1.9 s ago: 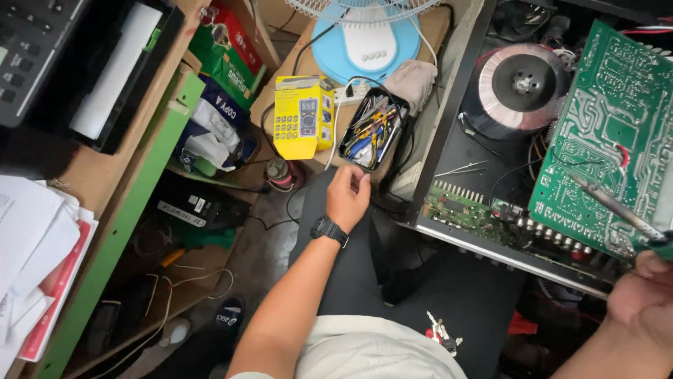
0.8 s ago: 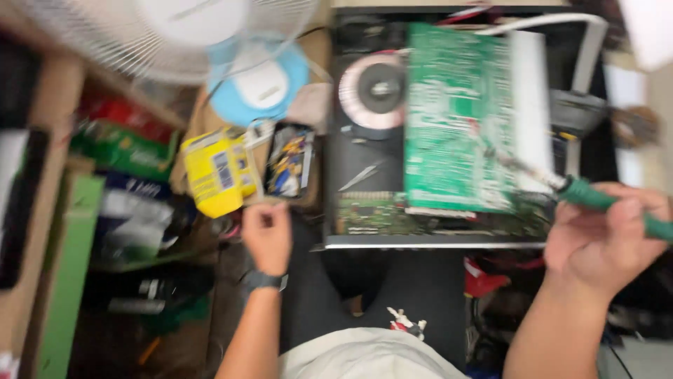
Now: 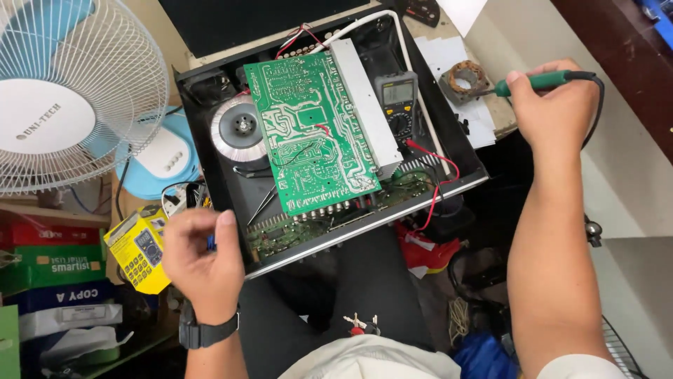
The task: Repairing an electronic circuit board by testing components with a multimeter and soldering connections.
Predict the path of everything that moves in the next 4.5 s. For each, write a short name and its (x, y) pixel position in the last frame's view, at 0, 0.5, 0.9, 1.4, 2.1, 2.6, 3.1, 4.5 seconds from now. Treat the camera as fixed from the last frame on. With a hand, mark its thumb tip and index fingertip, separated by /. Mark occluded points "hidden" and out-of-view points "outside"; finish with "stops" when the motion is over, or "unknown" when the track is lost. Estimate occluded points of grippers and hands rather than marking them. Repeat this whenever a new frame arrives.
green-handled soldering iron: (515, 86) (518, 71) (500, 77) stops
small bundle of solder wire: hidden hidden hidden hidden hidden (434, 192) (346, 183) (328, 208)
left hand: (224, 213)/(216, 223) (316, 177)/(311, 169) (299, 202)/(294, 196) (286, 209)/(283, 208) (284, 210)/(283, 209) (332, 202)/(326, 186) (308, 195)/(327, 185) (321, 207)/(329, 184)
right hand: (516, 74)/(530, 83) (502, 71)/(530, 64) (450, 125)/(451, 119) (442, 140)/(443, 146) (441, 135)/(444, 138) (405, 187)/(398, 186) (354, 186)/(341, 175) (338, 192)/(331, 197)

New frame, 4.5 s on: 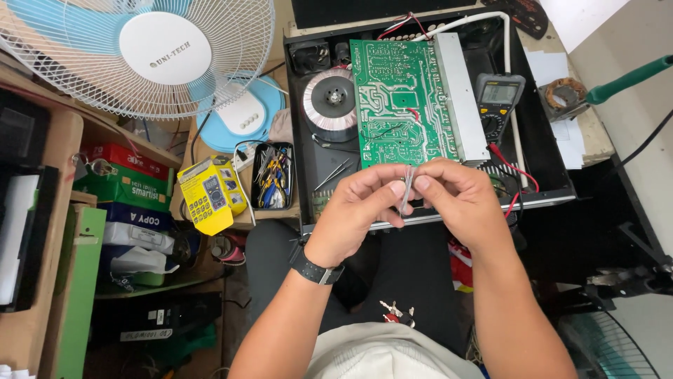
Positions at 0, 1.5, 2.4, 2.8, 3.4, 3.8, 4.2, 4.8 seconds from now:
small bundle of solder wire: (407, 189) (394, 188) (376, 197) (387, 187) (394, 189) (366, 175) (340, 165) hidden
left hand: (403, 185)/(412, 168) (394, 172)/(396, 161) (377, 169)/(385, 165) (381, 179)/(389, 174) (394, 180)/(389, 193) (365, 168)/(362, 181) (346, 158)/(333, 156) (357, 104)/(356, 104)
right hand: (418, 177)/(410, 180) (408, 187)/(401, 182) (419, 182)/(412, 171) (406, 186)/(399, 184) (426, 184)/(423, 189) (499, 139)/(492, 149) (482, 115)/(493, 110) (449, 118)/(471, 122)

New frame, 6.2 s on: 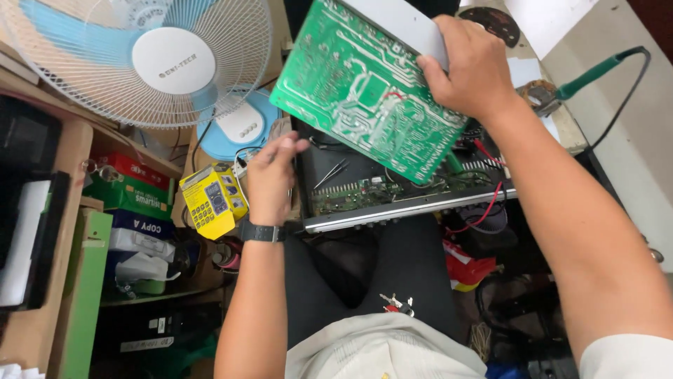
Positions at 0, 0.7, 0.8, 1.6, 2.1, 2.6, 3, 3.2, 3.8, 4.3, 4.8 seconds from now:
green circuit board with heatsink: (376, 84) (384, 126) (383, 126) (384, 135) stops
small bundle of solder wire: hidden hidden hidden (303, 181) (304, 181) (307, 165) (308, 152) (310, 150) (326, 157) (343, 177) (344, 180)
left hand: (292, 140)/(297, 133) (300, 149)/(304, 148) (301, 152)/(305, 151) (313, 176)/(314, 173) (314, 176)/(313, 169) (312, 165)/(312, 147) (318, 144)/(318, 153) (321, 144)/(317, 148) (339, 153)/(336, 159) (352, 173)/(351, 180) (354, 174)/(349, 187)
right hand: (423, 58)/(434, 30) (407, 96)/(409, 68) (405, 96)/(408, 68) (397, 102)/(390, 74) (398, 102)/(391, 73) (394, 102)/(388, 72) (437, 76)/(433, 55) (480, 107)/(472, 98) (441, 142)/(438, 136) (398, 170)/(396, 172) (568, 106)/(608, 87)

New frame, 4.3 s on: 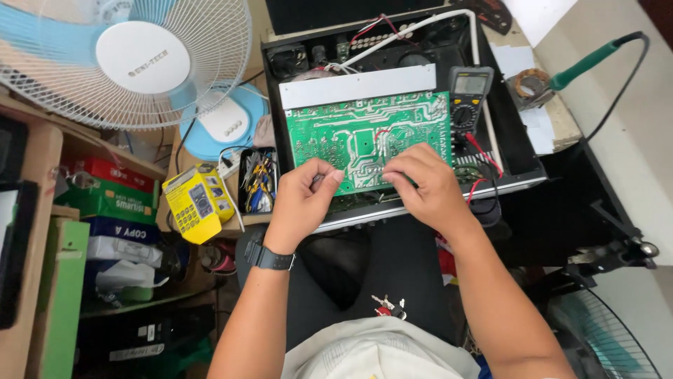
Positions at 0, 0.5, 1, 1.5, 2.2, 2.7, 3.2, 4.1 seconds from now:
green-handled soldering iron: (562, 80) (562, 80) (575, 82) (587, 99) (585, 116) (568, 119) (600, 137) (438, 109)
small bundle of solder wire: (328, 179) (329, 182) (329, 185) (328, 185) (326, 184) (324, 184) (324, 182) (289, 176)
left hand: (338, 175)/(337, 182) (340, 175)/(335, 189) (342, 179)/(338, 192) (340, 180)/(336, 192) (336, 180)/(337, 190) (335, 179)/(335, 190) (335, 178)/(333, 190) (298, 168)/(303, 174)
right hand: (386, 170)/(384, 172) (564, 97)/(605, 75) (588, 74)/(591, 77) (588, 103)/(602, 101) (576, 127)/(585, 115) (564, 118)/(578, 117) (622, 135)/(617, 152) (472, 110)/(476, 102)

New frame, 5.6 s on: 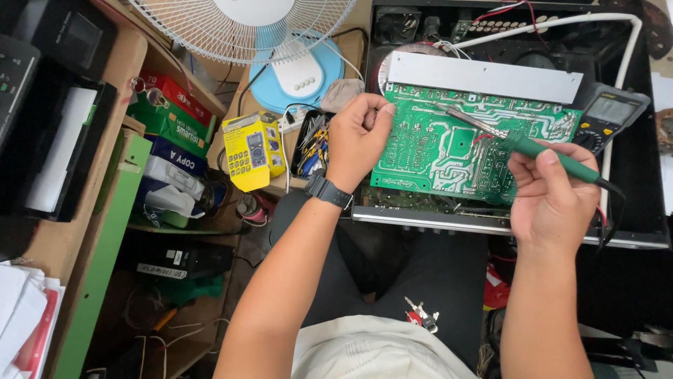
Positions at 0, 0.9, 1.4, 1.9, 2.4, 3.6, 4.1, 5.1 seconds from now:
green-handled soldering iron: (519, 143) (503, 132) (498, 129) stops
right hand: (546, 152)/(557, 149) (529, 140)/(539, 139) (521, 138)/(532, 138) stops

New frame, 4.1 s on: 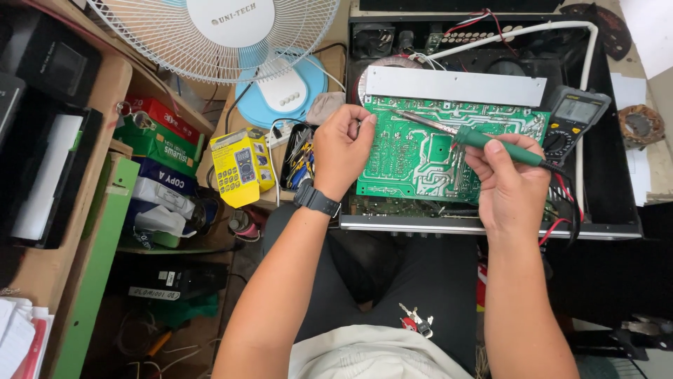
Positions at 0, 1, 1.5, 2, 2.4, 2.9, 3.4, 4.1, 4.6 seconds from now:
right hand: (491, 141)/(501, 140) (491, 141)/(501, 140) (491, 140)/(501, 140) (494, 142)/(504, 140) (487, 142)/(498, 139) (479, 151)/(497, 142) stops

